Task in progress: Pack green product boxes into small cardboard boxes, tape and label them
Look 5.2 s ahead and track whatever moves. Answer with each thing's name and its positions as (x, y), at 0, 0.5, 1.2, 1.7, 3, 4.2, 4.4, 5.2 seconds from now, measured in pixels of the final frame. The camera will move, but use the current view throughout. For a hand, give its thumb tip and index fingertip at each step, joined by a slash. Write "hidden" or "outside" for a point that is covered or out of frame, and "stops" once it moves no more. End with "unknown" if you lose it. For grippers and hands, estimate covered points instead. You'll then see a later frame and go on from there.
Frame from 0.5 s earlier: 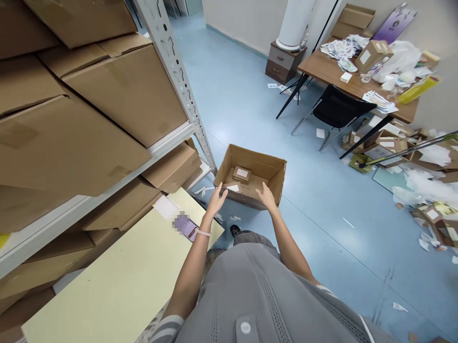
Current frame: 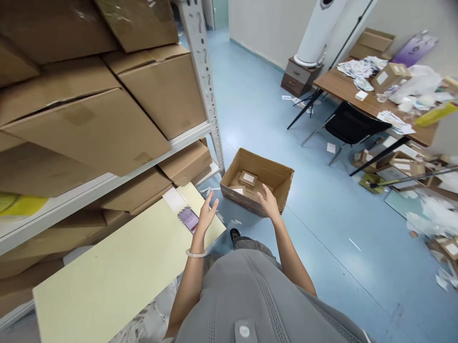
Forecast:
left hand: (217, 200)/(214, 190) (113, 264)/(104, 255) outside outside unknown
right hand: (259, 193)/(262, 184) (187, 202)/(187, 189) outside outside unknown

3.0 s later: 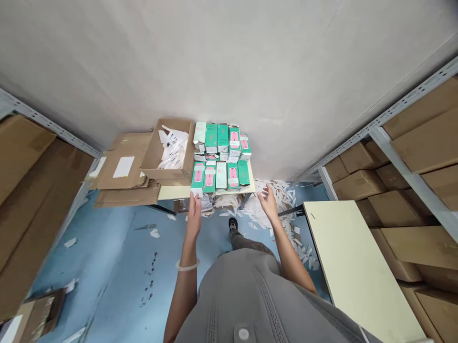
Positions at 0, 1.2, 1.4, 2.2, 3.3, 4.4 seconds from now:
green product box: (243, 172) (249, 173) (263, 175) (362, 246) (381, 262) (400, 268)
left hand: (200, 202)/(192, 193) (229, 147)/(233, 150) (246, 150)/(250, 152) (346, 250)/(348, 235) (390, 257)/(381, 253) (392, 276)/(406, 269)
right hand: (260, 194)/(267, 185) (244, 181)/(253, 180) (256, 181)/(266, 182) (357, 253)/(365, 253) (385, 269)/(381, 262) (388, 269)/(392, 263)

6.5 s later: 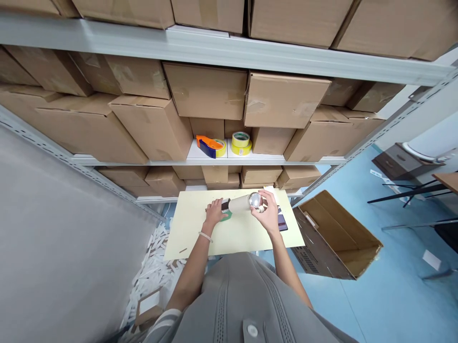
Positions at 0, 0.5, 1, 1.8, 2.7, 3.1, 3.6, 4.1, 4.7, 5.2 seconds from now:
white bottle with steel lid: (243, 203) (235, 201) (229, 203) (217, 142) (218, 110) (246, 123) (233, 145) (229, 166) (244, 176) (232, 178)
left hand: (226, 216)/(225, 200) (212, 208)/(211, 191) (223, 198)/(215, 187) (223, 159)/(224, 148) (223, 119)/(225, 113) (211, 118)/(231, 109) (219, 143)/(238, 135) (238, 179)/(225, 151) (223, 190)/(186, 162) (248, 195)/(233, 171)
right hand: (253, 208)/(257, 194) (260, 198)/(257, 197) (241, 222)/(244, 203) (242, 156)/(220, 162) (236, 134)/(227, 129) (261, 142)/(235, 150) (241, 166)/(228, 171) (243, 163)/(246, 146) (274, 177)/(262, 176) (254, 186)/(241, 189)

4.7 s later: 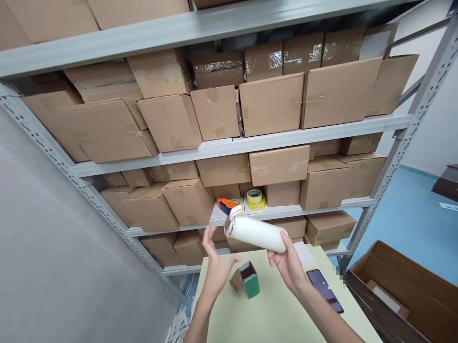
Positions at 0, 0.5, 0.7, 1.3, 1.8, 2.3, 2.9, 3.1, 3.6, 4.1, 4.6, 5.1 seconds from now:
white bottle with steel lid: (256, 233) (247, 237) (245, 218) (246, 231) (248, 238) (249, 253) (245, 268) (245, 273) (246, 273) hidden hidden hidden
left hand: (239, 250)/(208, 227) (263, 254)/(247, 230) (252, 235)/(235, 214) (221, 246)/(219, 226) (231, 238)/(227, 224) (247, 286)/(231, 265) (245, 294)/(237, 275) (244, 295)/(237, 276) (241, 290)/(235, 272) (251, 276)/(247, 257) (257, 276)/(255, 260) (255, 279)/(257, 266)
right hand: (282, 232)/(273, 231) (267, 243)/(257, 247) (272, 223)/(267, 211) (268, 225)/(273, 210) (266, 236)/(267, 228) (255, 246)/(257, 241) (242, 267)/(242, 258) (245, 280)/(243, 270) (246, 279)/(246, 268) (258, 271)/(255, 264) (258, 278)/(255, 267) (260, 279)/(254, 268)

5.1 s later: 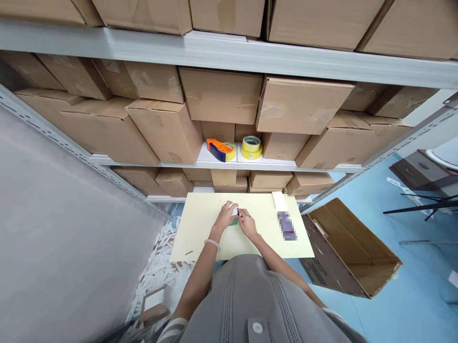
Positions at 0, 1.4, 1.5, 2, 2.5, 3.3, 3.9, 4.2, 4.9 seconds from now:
green product box: (234, 216) (210, 211) (203, 209) (192, 205) stops
left hand: (236, 217)/(239, 207) (210, 215)/(211, 202) (203, 214)/(204, 200) (191, 210)/(193, 195) (138, 229)/(122, 223) unknown
right hand: (240, 217)/(236, 209) (212, 205)/(212, 201) (204, 202)/(205, 199) (191, 195)/(191, 194) (228, 194)/(232, 182) (210, 325)/(199, 279) unknown

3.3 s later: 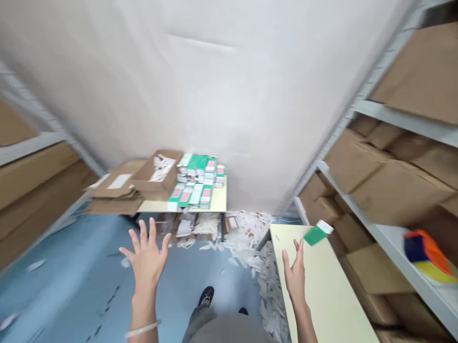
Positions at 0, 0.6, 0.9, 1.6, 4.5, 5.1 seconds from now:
flattened cardboard box with white labels: (118, 181) (118, 181) (118, 181) (118, 181) (96, 165) (99, 179)
left hand: (167, 234)/(152, 220) outside outside (37, 193)/(30, 185) unknown
right hand: (286, 252)/(303, 240) (136, 216)/(159, 195) (100, 210)/(122, 188) (86, 187)/(100, 173) (86, 172)/(94, 176) (96, 183)/(98, 191)

